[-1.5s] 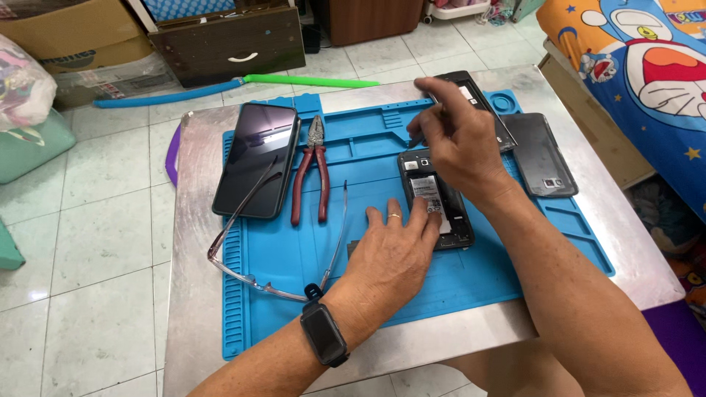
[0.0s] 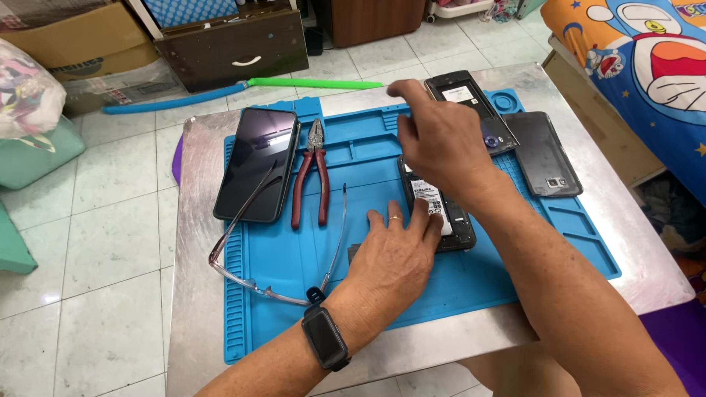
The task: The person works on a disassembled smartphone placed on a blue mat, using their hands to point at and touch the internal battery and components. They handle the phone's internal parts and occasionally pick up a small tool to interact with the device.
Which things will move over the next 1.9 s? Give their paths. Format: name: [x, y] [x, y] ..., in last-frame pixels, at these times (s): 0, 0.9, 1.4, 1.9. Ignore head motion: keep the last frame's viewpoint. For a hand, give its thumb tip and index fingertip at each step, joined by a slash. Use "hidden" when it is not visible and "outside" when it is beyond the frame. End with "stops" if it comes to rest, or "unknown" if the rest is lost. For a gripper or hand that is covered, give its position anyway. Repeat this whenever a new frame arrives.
right hand: [406, 117]/[392, 95] [416, 109]/[401, 94] [427, 121]/[404, 85] [401, 118]/[413, 92]

